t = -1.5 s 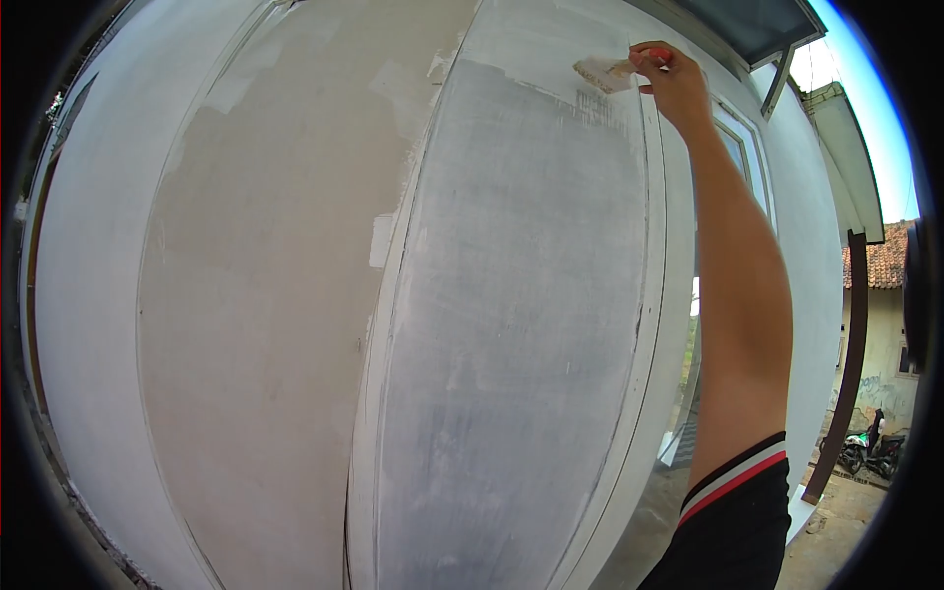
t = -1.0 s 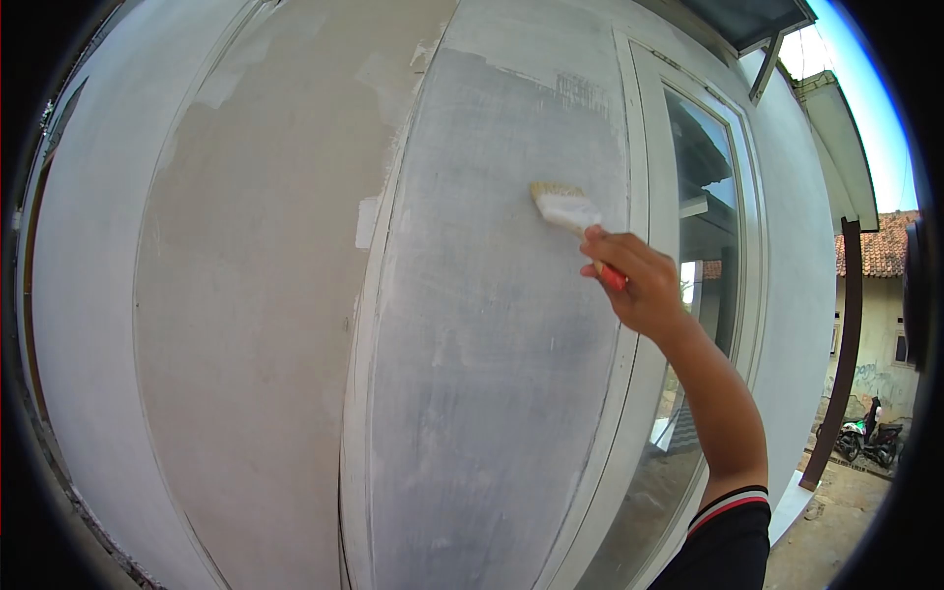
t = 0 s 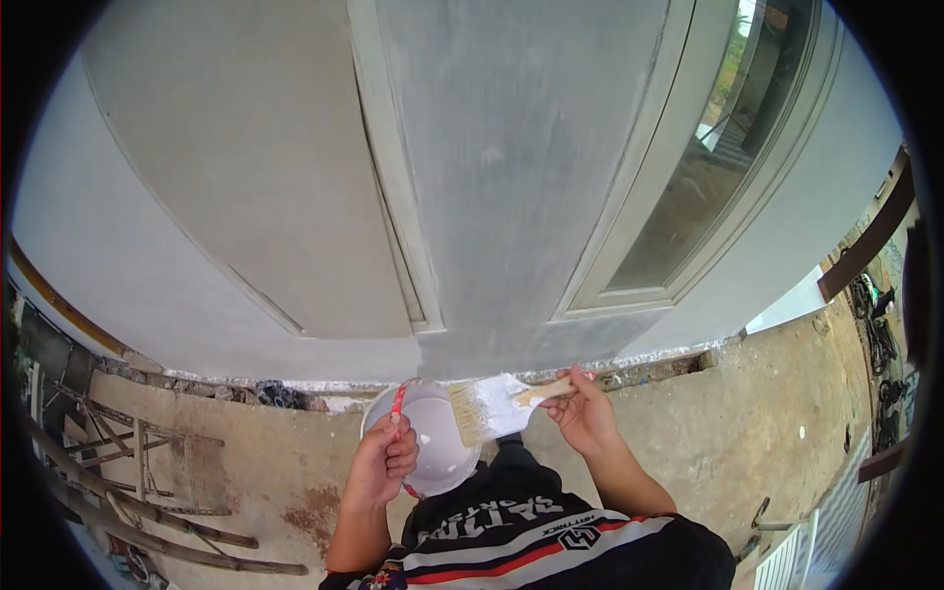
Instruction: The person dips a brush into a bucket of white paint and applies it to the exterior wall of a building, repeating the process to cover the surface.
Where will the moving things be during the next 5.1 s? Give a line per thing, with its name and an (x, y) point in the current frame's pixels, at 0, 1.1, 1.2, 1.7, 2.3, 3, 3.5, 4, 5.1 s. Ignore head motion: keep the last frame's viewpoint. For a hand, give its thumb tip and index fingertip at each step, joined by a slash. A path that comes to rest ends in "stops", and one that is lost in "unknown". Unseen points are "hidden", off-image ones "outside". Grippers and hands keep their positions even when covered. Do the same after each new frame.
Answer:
wooden paintbrush with red tip: (513, 401) hidden hidden hidden hidden hidden (394, 514) (428, 500) (422, 519)
white paint bucket with red handle: (422, 438) (350, 508) (349, 509) (344, 519) (319, 534) (319, 540) (329, 542) (343, 536) (335, 550)
left hand: (389, 422)/(398, 436) (332, 471)/(368, 502) (333, 472)/(368, 503) (327, 485)/(362, 515) (287, 511)/(341, 542) (292, 518)/(342, 546) (307, 514)/(350, 542) (310, 500)/(348, 529) unknown
right hand: (577, 369)/(560, 376) (405, 497)/(408, 490) (405, 496)/(409, 489) (399, 505)/(405, 499) (384, 514)/(392, 507) (392, 514)/(399, 512) (398, 525)/(402, 512) (466, 511)/(467, 491) (482, 540)/(485, 518)

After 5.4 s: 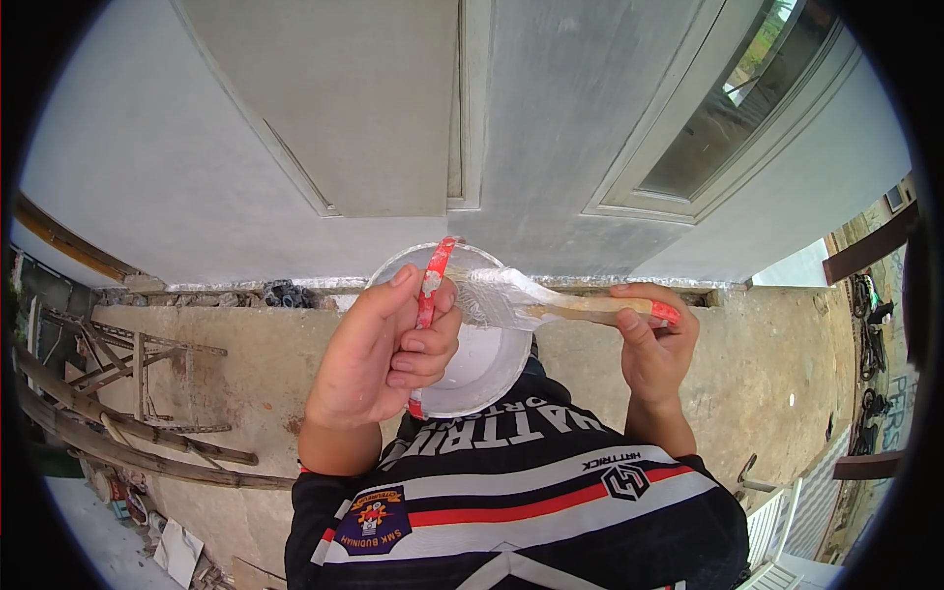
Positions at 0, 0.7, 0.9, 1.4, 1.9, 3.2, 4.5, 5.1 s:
wooden paintbrush with red tip: (543, 302) (550, 303) (552, 303) (522, 320) (520, 326) (487, 339) (492, 305) (529, 291)
white paint bucket with red handle: (447, 329) (454, 333) (458, 335) (459, 340) (455, 340) (458, 323) (464, 309) (462, 306)
left hand: (399, 255)/(442, 310) (409, 262)/(449, 315) (411, 266)/(453, 315) (426, 273)/(460, 320) (432, 277)/(455, 317) (466, 276)/(472, 304) (473, 267)/(481, 292) (457, 257)/(458, 281)
right hand: (621, 318)/(621, 292) (627, 319)/(630, 291) (630, 320)/(634, 294) (560, 333)/(563, 315) (559, 338)/(559, 321) (470, 340)/(474, 329) (477, 316)/(483, 306) (575, 295)/(570, 281)

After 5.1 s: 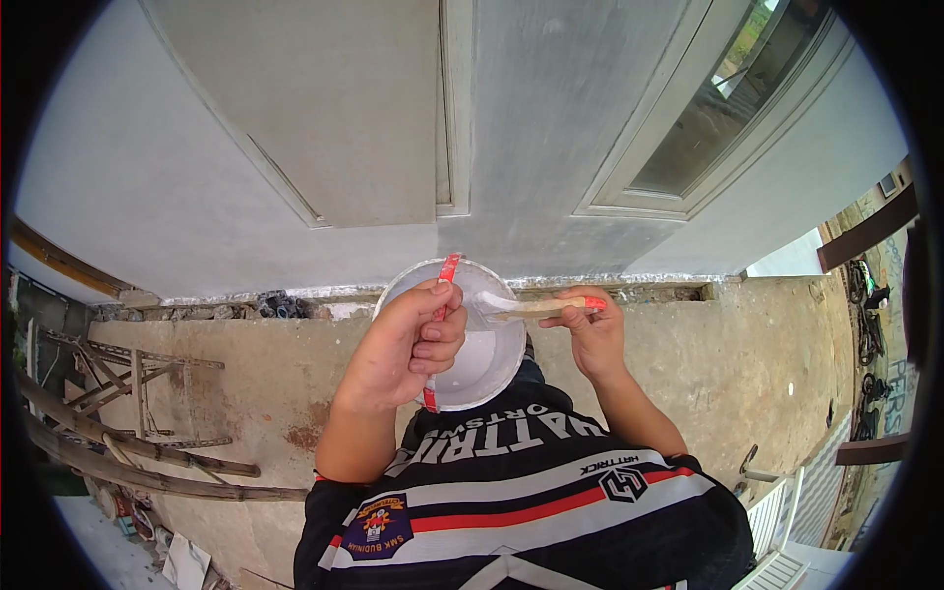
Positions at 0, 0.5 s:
right hand: (566, 310)/(561, 295) (578, 322)/(575, 309)

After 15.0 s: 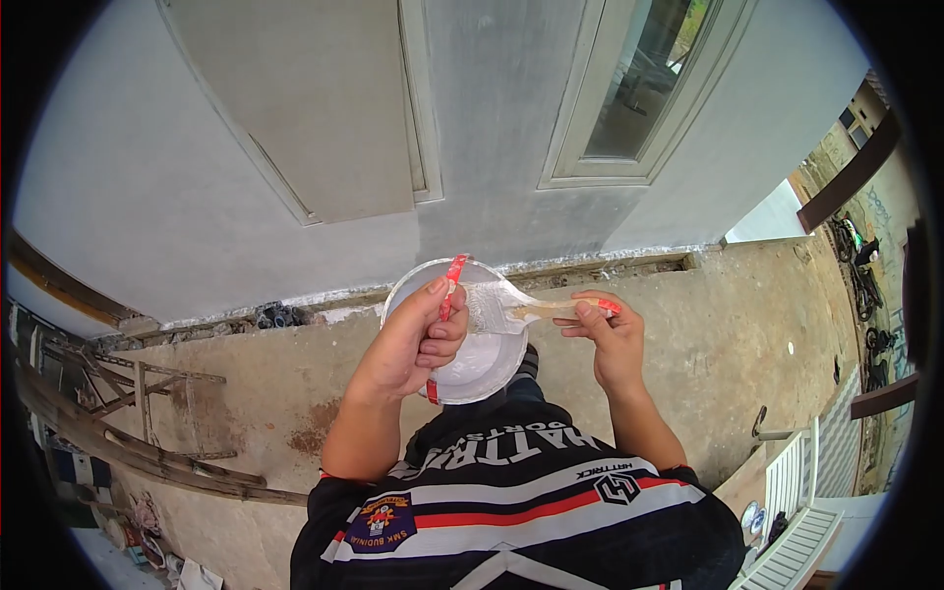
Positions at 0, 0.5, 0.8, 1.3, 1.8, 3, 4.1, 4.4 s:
wooden paintbrush with red tip: (524, 310) (584, 265) (513, 334) (503, 321) (500, 323) (501, 322) (502, 310) (522, 234)
white paint bucket with red handle: (454, 330) (473, 310) (480, 309) (486, 323) (477, 319) (477, 327) (475, 315) (489, 230)
left hand: (435, 271)/(458, 309) (439, 248)/(461, 285) (464, 258)/(478, 288) (481, 274)/(496, 302) (478, 278)/(493, 303) (478, 288)/(491, 312) (464, 273)/(477, 298) (469, 183)/(486, 206)
right hand: (583, 304)/(576, 296) (660, 287)/(646, 271) (529, 337)/(534, 321) (494, 331)/(502, 322) (492, 334)/(495, 326) (493, 330)/(503, 322) (503, 307)/(514, 303) (530, 226)/(540, 226)

